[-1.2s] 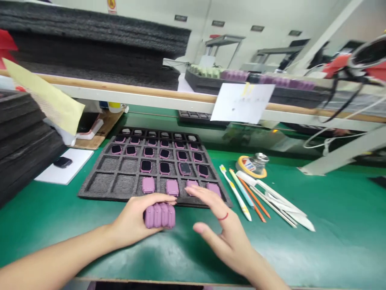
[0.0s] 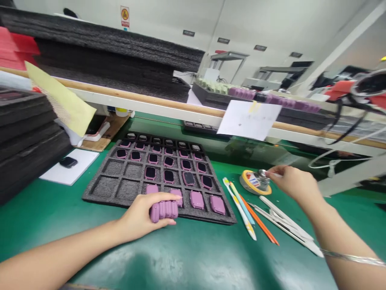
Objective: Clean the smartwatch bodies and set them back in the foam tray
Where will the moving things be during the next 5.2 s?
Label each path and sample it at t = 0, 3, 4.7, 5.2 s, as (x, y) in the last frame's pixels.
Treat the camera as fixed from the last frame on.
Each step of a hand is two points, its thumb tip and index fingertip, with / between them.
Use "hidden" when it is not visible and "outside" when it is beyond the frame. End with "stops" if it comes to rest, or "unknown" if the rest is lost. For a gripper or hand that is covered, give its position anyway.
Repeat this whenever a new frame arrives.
stack of purple smartwatch bodies: (164, 211) (155, 201) hidden hidden
small folded white wipe: (269, 174) (220, 182) (241, 206) (240, 217)
left hand: (174, 223)/(178, 199) (168, 208)/(159, 185) unknown
right hand: (266, 166)/(269, 173) (196, 177)/(196, 175) (227, 188)/(232, 183) (231, 186)/(236, 181)

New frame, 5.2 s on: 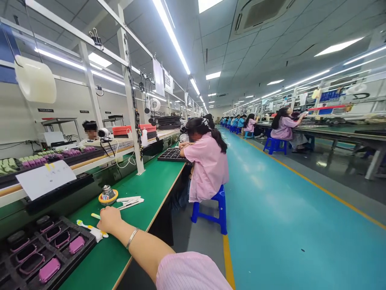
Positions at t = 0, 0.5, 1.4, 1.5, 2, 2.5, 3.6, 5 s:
white and yellow toothbrush: (91, 228) (91, 228) (50, 232) outside (28, 289) outside hidden (65, 241)
right hand: (97, 223)/(101, 215) (101, 221)/(105, 214) (46, 237)/(54, 244) (12, 277)/(43, 277) (1, 286)/(33, 286) outside unknown

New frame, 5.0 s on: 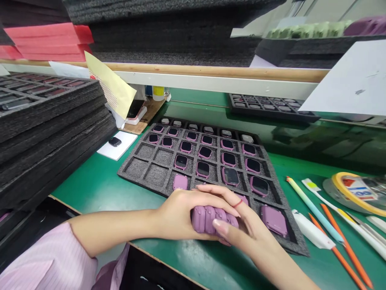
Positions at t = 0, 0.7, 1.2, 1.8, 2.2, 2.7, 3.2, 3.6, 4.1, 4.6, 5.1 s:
stack of purple smartwatch bodies: (214, 222) (214, 222) (215, 221) (213, 219) (205, 208) (202, 203) (205, 208) (208, 210) (202, 208) stops
small folded white wipe: (312, 230) (312, 230) (312, 230) (312, 230) (312, 230) outside outside (310, 171) (202, 201) (202, 202) (200, 206)
left hand: (230, 243)/(238, 217) (225, 229)/(235, 218) (222, 228)/(235, 218) (224, 236)/(234, 214) (217, 226)/(221, 203) (212, 224)/(219, 203) (215, 231)/(222, 207) (221, 238)/(227, 208) (219, 232)/(212, 212) stops
right hand: (212, 214)/(200, 189) (201, 222)/(198, 195) (203, 218)/(198, 193) (225, 203)/(203, 190) (311, 197)/(301, 194) outside outside (298, 170)/(301, 170) (212, 203)/(203, 206) (209, 203)/(204, 209) (210, 203)/(202, 211)

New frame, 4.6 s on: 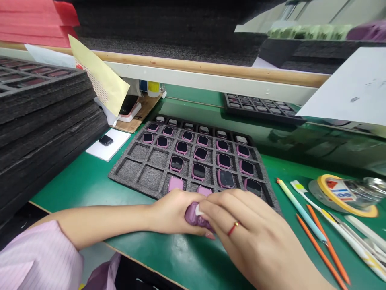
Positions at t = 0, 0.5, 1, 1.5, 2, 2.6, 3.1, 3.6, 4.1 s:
stack of purple smartwatch bodies: (198, 216) (196, 216) (199, 209) (198, 212) (201, 214) (193, 206) (195, 214) (202, 222) (204, 236)
small folded white wipe: (200, 211) (198, 216) (299, 208) (291, 213) stops
white cleaning cloth: (369, 238) (369, 238) (369, 238) (369, 238) outside (190, 217) (195, 218) hidden hidden
left hand: (213, 239)/(208, 220) (213, 239)/(206, 220) (210, 230)/(215, 206) (207, 229)/(214, 208) (215, 239)/(218, 210) (212, 235)/(214, 205) (218, 241)/(214, 216) (213, 245)/(226, 216) (207, 244)/(229, 230)
right hand: (208, 214)/(202, 219) (208, 213)/(199, 220) (287, 197)/(291, 198) (317, 206)/(324, 206) outside (201, 213)/(197, 217) (206, 211)/(201, 216) unknown

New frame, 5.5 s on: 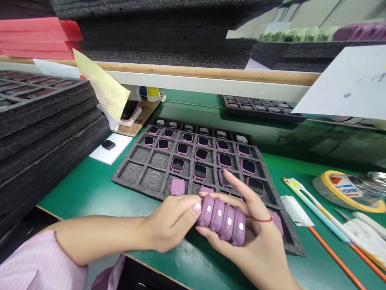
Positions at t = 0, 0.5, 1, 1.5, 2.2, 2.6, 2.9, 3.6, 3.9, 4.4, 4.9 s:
stack of purple smartwatch bodies: (221, 220) (222, 223) (207, 222) (203, 215) (204, 203) (201, 199) (205, 202) stops
orange pointed stick: (335, 257) (335, 257) (335, 257) (335, 257) (379, 237) outside (350, 176) (256, 228) (258, 228) (256, 230) (254, 226)
left hand: (201, 204)/(191, 221) (201, 196)/(199, 188) (231, 267)/(225, 215) (225, 248)/(210, 200) (216, 223)/(217, 183) (214, 219)/(208, 192) (219, 227)/(211, 194) (217, 229)/(212, 196) (217, 228)/(214, 197) (220, 229)/(213, 196) (221, 229)/(214, 196)
right hand: (199, 219)/(224, 172) (199, 223)/(230, 173) (188, 231)/(195, 189) (185, 223)/(205, 173) (363, 241)/(368, 249) outside (307, 161)/(282, 174) (208, 211)/(206, 217) stops

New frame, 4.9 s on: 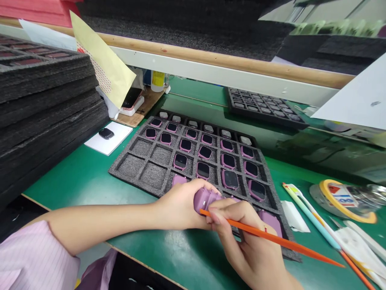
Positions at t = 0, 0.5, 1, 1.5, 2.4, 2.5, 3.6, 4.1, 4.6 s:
small folded white wipe: (295, 217) (295, 217) (295, 217) (295, 217) (295, 217) (295, 217) (295, 217) (295, 217) (301, 206)
orange pointed stick: (271, 238) (271, 235) (270, 240) (266, 250) (275, 245) (273, 245) (347, 237) (336, 248) (334, 271)
left hand: (225, 233)/(217, 197) (224, 232)/(217, 197) (226, 233)/(216, 198) (224, 234)/(217, 198) (226, 234)/(216, 198) (226, 233)/(217, 197) (225, 236)/(216, 197) (221, 227)/(215, 194) (219, 224)/(214, 194)
right hand: (216, 213)/(215, 221) (214, 211)/(214, 219) (213, 211)/(214, 221) (213, 215)/(213, 225) (213, 214)/(213, 224) (214, 214)/(213, 224) (289, 213)/(279, 225) (331, 233)/(339, 255) (285, 197)/(291, 197)

